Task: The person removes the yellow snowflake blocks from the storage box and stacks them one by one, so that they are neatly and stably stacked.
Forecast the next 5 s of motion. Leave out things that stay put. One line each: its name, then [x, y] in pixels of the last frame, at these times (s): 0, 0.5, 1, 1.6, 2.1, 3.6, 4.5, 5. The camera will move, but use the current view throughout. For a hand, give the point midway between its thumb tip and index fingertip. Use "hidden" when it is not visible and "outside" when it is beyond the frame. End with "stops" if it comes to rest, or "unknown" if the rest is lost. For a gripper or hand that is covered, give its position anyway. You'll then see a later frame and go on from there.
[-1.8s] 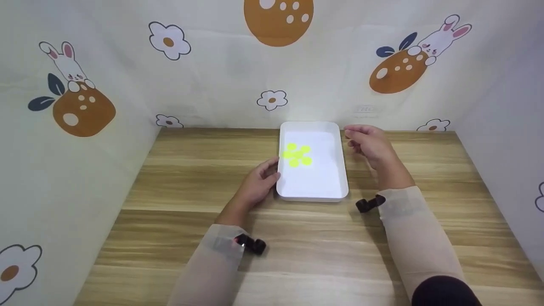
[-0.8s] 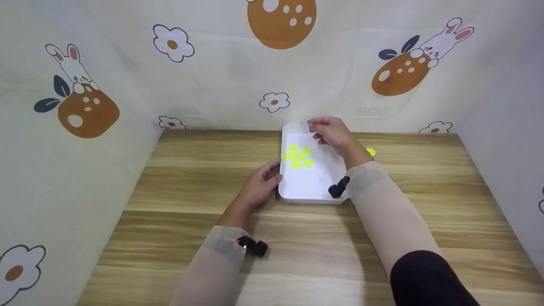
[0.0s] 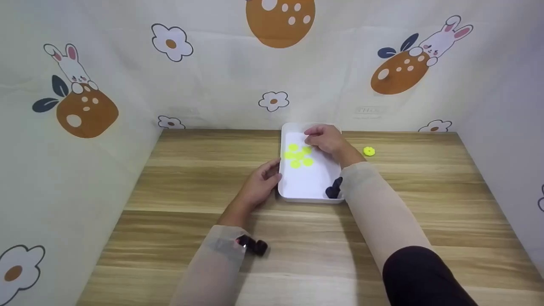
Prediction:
yellow snowflake block: [307, 150] [306, 150] [308, 147] [308, 144] [309, 132] [363, 131] [374, 146] [371, 149]
right hand: [302, 140] [303, 151] [303, 150] [303, 149] [303, 134] [359, 132] [374, 146] [372, 149]

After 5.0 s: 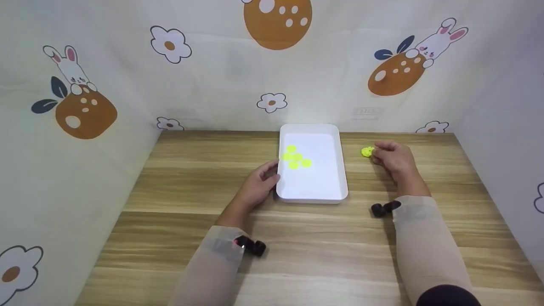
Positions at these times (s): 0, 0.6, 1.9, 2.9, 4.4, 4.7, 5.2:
right hand: [370, 150] [371, 149] [337, 130] [300, 137] [304, 163] [303, 162] [302, 157]

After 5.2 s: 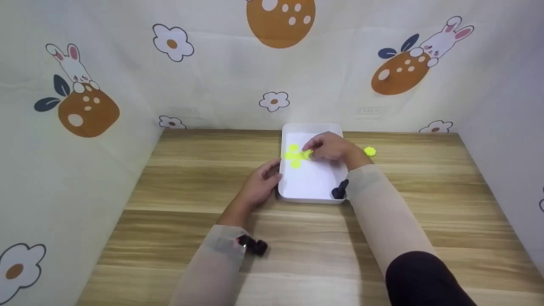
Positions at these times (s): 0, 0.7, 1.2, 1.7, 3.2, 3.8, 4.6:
yellow snowflake block: [308, 154] [310, 131] [336, 128] [361, 132] [372, 150] stops
right hand: [305, 157] [307, 134] [332, 130] [356, 134] [372, 149] [371, 149] [371, 144]

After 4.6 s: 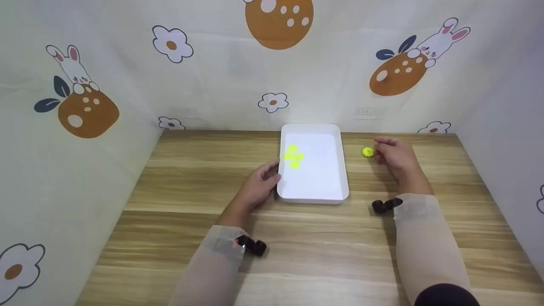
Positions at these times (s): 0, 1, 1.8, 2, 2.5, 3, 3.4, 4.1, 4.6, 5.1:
yellow snowflake block: [292, 149] [292, 149] [292, 149] [292, 149] [292, 149] [293, 147] [295, 146] [296, 135] [306, 121] [339, 125]
right hand: [370, 145] [311, 127] [289, 134] [289, 140] [291, 148] [290, 149] [290, 151] [294, 134] [305, 119] [337, 124]

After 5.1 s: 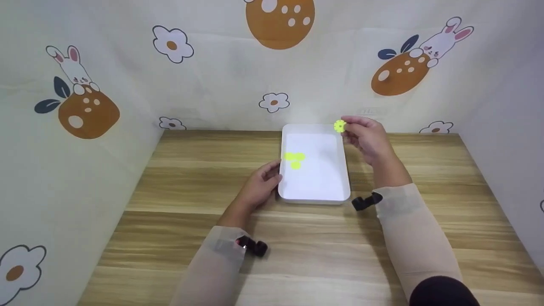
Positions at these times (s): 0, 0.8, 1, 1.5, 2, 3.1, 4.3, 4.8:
yellow snowflake block: [340, 126] [372, 139] [373, 144] [371, 150] [369, 151] hidden [370, 151] [370, 151]
right hand: [339, 124] [372, 138] [374, 143] [374, 148] [374, 149] [352, 134] [291, 134] [287, 149]

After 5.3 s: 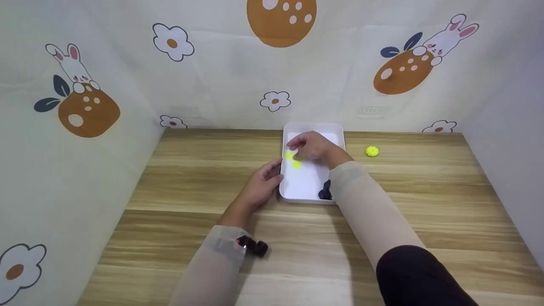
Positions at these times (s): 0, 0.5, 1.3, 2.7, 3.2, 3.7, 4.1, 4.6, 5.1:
yellow snowflake block: [290, 156] [290, 154] [294, 140] [366, 127] [375, 134] [379, 142] [374, 147] [372, 150] [371, 151]
right hand: [289, 155] [288, 156] [291, 140] [364, 126] [375, 133] [378, 141] [376, 146] stops

